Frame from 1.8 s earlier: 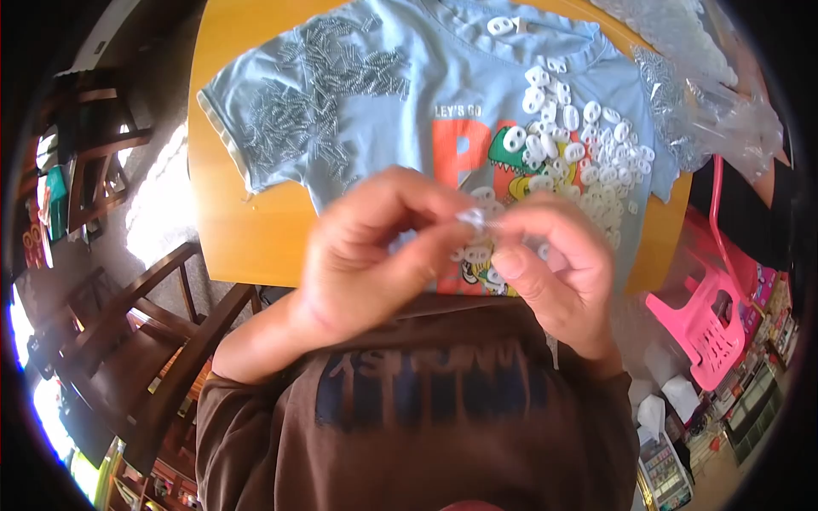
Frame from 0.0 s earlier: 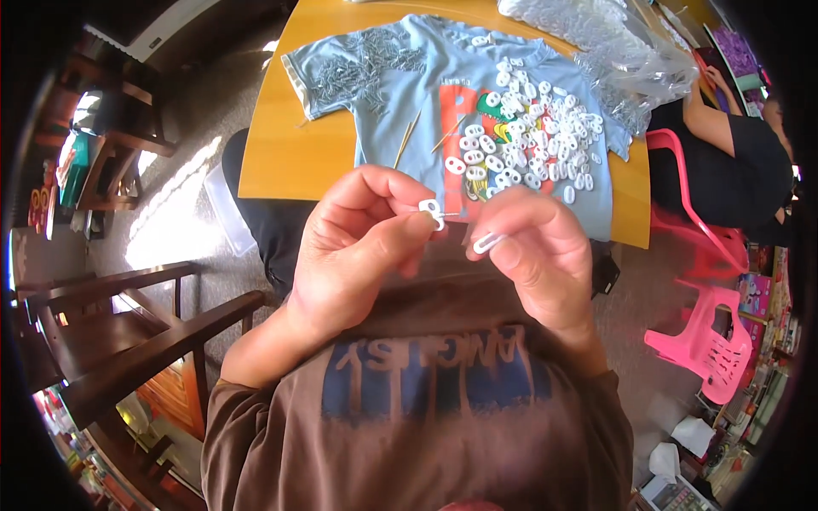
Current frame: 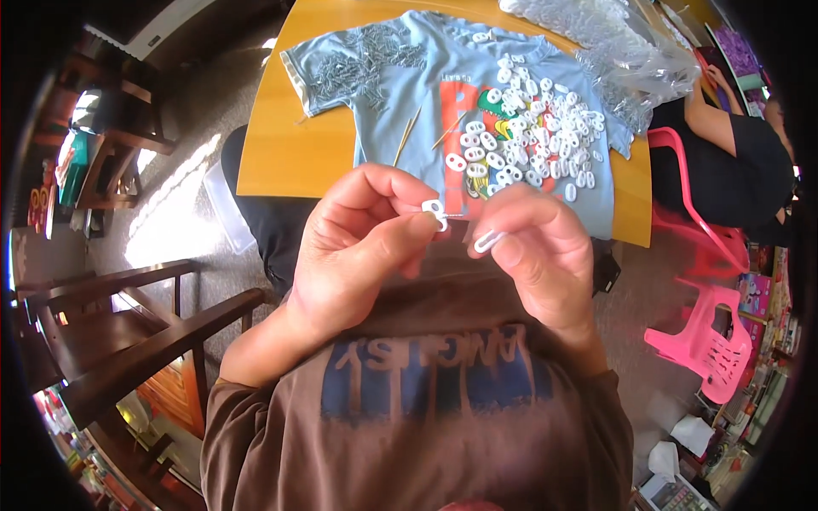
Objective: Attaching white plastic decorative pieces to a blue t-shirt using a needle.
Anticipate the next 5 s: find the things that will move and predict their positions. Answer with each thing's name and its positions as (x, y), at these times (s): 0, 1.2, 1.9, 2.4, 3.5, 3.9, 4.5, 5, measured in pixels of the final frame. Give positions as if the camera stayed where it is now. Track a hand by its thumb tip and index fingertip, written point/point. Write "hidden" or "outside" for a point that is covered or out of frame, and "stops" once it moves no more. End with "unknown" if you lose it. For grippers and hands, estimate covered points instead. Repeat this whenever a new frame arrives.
white plastic cord-lock insert: (435, 212) (458, 234) (459, 232) (467, 236) (482, 247) (479, 247) (478, 239) (478, 238)
small metal spring: (454, 216) (472, 239) hidden hidden hidden hidden hidden hidden
left hand: (420, 219)/(421, 201) (446, 249)/(449, 227) (449, 248)/(447, 229) (453, 250)/(459, 220) (470, 271)/(469, 228) (470, 269)/(468, 235) (467, 262)/(464, 224) (466, 259)/(472, 214)
right hand: (498, 249)/(492, 227) (495, 240)/(481, 217) (485, 236)/(488, 218) (492, 231)/(489, 204) (493, 256)/(479, 207) (487, 258)/(477, 212) (495, 247)/(475, 205) (484, 252)/(474, 207)

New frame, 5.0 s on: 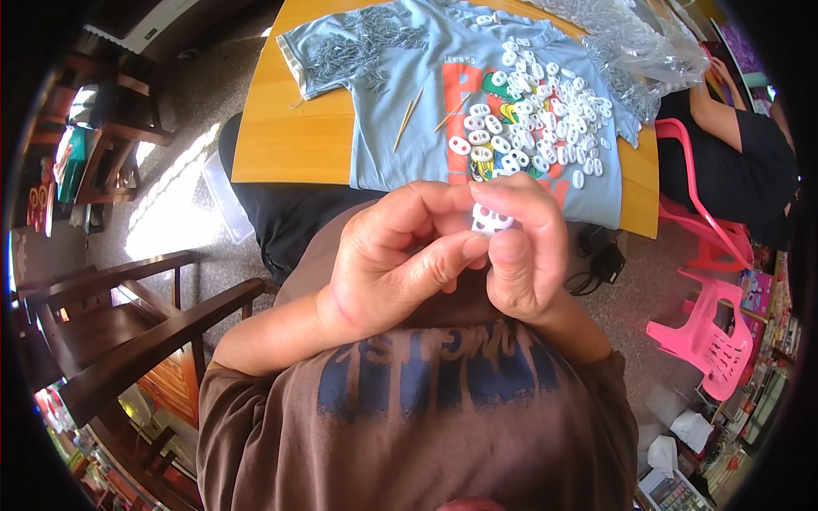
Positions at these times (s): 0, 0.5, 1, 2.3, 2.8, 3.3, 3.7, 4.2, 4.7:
white plastic cord-lock insert: (486, 225) (479, 221) (467, 236) hidden hidden hidden hidden hidden hidden
white oval cord-lock shell: (493, 215) (486, 215) (473, 228) hidden hidden hidden hidden hidden hidden
left hand: (473, 248)/(479, 199) (467, 241)/(471, 210) (451, 252)/(458, 211) (183, 158)/(176, 146) (495, 138)/(500, 129) (512, 140)/(510, 136) (501, 138)/(507, 137) (506, 124)/(515, 119) (451, 148)/(461, 144)
right hand: (492, 240)/(482, 191) (490, 230)/(480, 190) (476, 242)/(457, 201) (380, 255)/(369, 242) (399, 291)/(391, 278) (400, 281)/(395, 270) (406, 270)/(399, 260) (422, 250)/(416, 243) (495, 191)/(487, 169)

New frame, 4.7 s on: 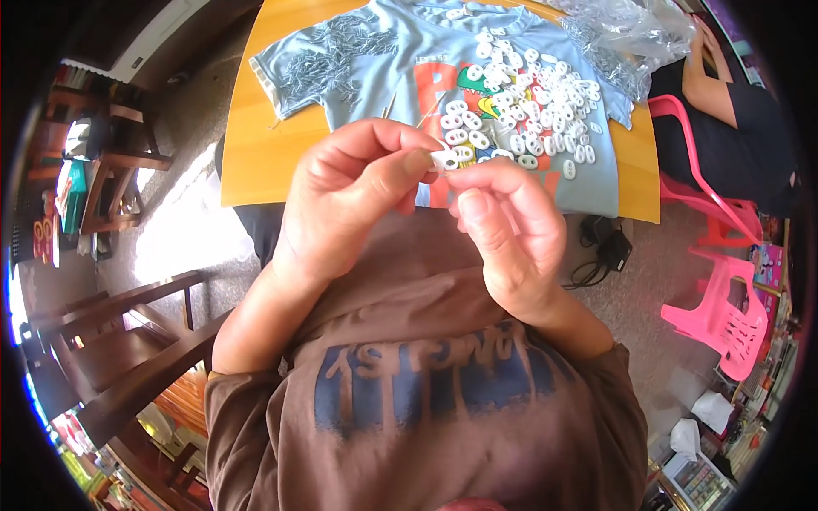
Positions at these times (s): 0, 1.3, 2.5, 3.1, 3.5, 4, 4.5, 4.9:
white plastic cord-lock insert: (445, 160) (438, 79) (464, 54) (466, 47) (463, 46) (459, 61) stops
left hand: (417, 156)/(429, 151) (415, 102)/(420, 75) (376, 67)/(389, 48) (380, 57)/(387, 44) (437, 80)/(437, 65) (440, 80)/(438, 70) stops
right hand: (469, 197)/(458, 174) (452, 69)/(438, 76) (472, 58)/(461, 53) (478, 51)/(467, 43) (478, 49)/(462, 43) (472, 67)/(460, 54) stops

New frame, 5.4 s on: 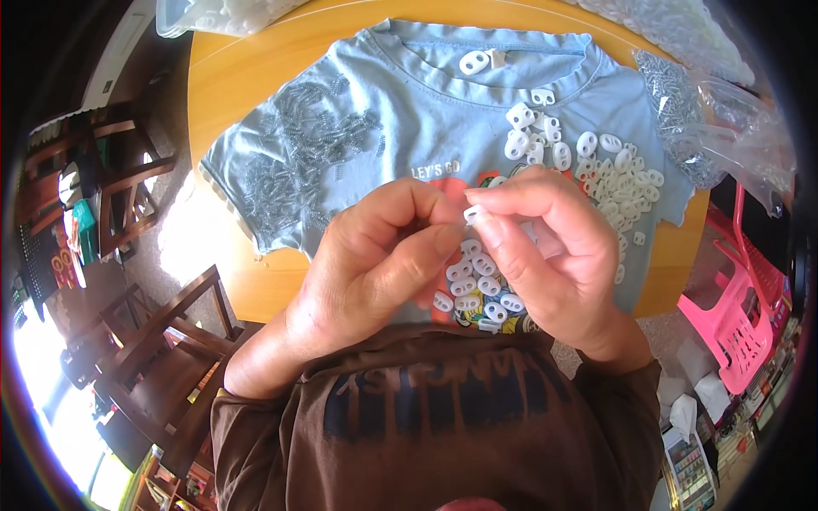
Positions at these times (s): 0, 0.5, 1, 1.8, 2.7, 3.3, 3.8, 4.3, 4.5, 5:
white plastic cord-lock insert: (474, 215) (472, 215) (468, 220) (463, 209) (402, 244) (392, 251) (397, 248) (403, 251) (403, 252) (441, 226)
small metal spring: hidden hidden hidden hidden hidden hidden (530, 214) (508, 217) (496, 218) (465, 222)
left hand: (449, 234)/(456, 230) (452, 229)/(458, 230) (448, 245)/(445, 236) (453, 226)/(452, 212) (377, 245)/(397, 225) (369, 250)/(387, 235) (375, 248)/(393, 234) (379, 246)/(398, 231) (380, 249)/(400, 229) (412, 224)/(426, 206)
right hand: (494, 225)/(478, 203) (490, 224)/(477, 206) (486, 229)/(473, 211) (480, 217)/(472, 192) (537, 218)/(543, 215) (528, 219)/(535, 212) (542, 221)/(546, 210) (529, 217)/(536, 213) (531, 214)/(537, 211) (488, 238)/(490, 219)

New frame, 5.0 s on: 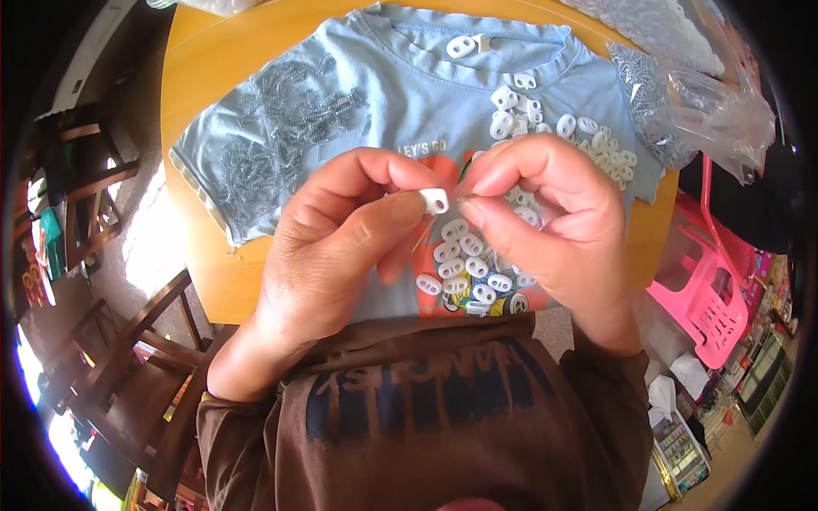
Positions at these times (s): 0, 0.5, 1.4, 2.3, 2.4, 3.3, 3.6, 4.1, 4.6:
white plastic cord-lock insert: (435, 201) (457, 209) (447, 193) (456, 203) (455, 200) (441, 181) (445, 188) (438, 180) (435, 179)
left hand: (404, 199)/(419, 181) (433, 219)/(460, 184) (441, 212)/(462, 175) (440, 223)/(465, 182) (439, 221)/(464, 179) (437, 208)/(453, 166) (430, 209)/(448, 175) (433, 204)/(445, 163) (432, 204)/(443, 162)
right hand: (480, 212)/(484, 191) (482, 195)/(496, 179) (483, 209)/(489, 195) (485, 209)/(485, 200) (478, 210)/(482, 199) (471, 188)/(479, 174) (470, 187)/(478, 174) (480, 187)/(471, 166) (468, 191)/(464, 170)

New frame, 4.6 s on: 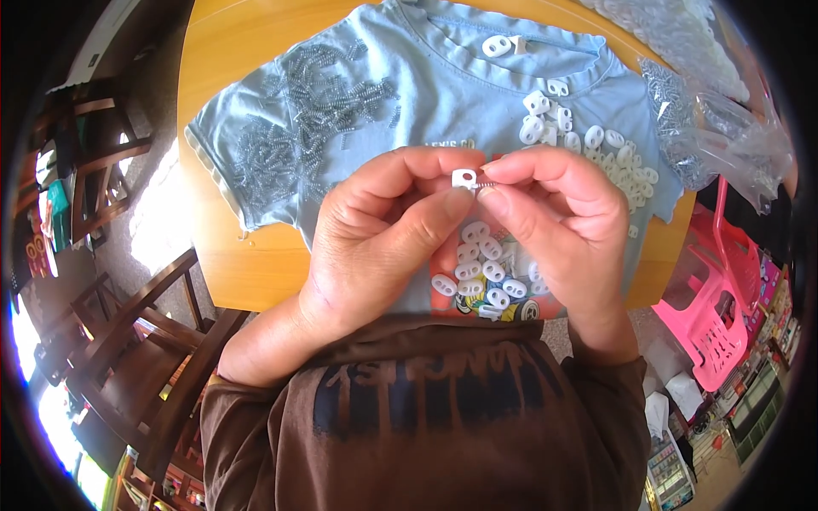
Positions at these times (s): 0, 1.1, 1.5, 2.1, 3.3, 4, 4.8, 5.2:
white plastic cord-lock insert: (464, 179) (465, 183) (464, 188) (472, 197) stops
small metal spring: (484, 185) (484, 191) (479, 196) (515, 183) (492, 191) (488, 192) stops
left hand: (458, 204)/(474, 163) (458, 211)/(473, 167) (452, 210)/(469, 168) (463, 220)/(477, 175) (465, 209)/(474, 179) (470, 216)/(477, 182) (472, 219)/(461, 164) (472, 221)/(460, 167)
right hand: (498, 195)/(495, 173) (509, 195)/(491, 188) (491, 201)/(484, 187) (527, 191)/(516, 171) (526, 191)/(504, 180) (511, 196)/(499, 188) (513, 202)/(496, 188) (507, 197)/(494, 190)

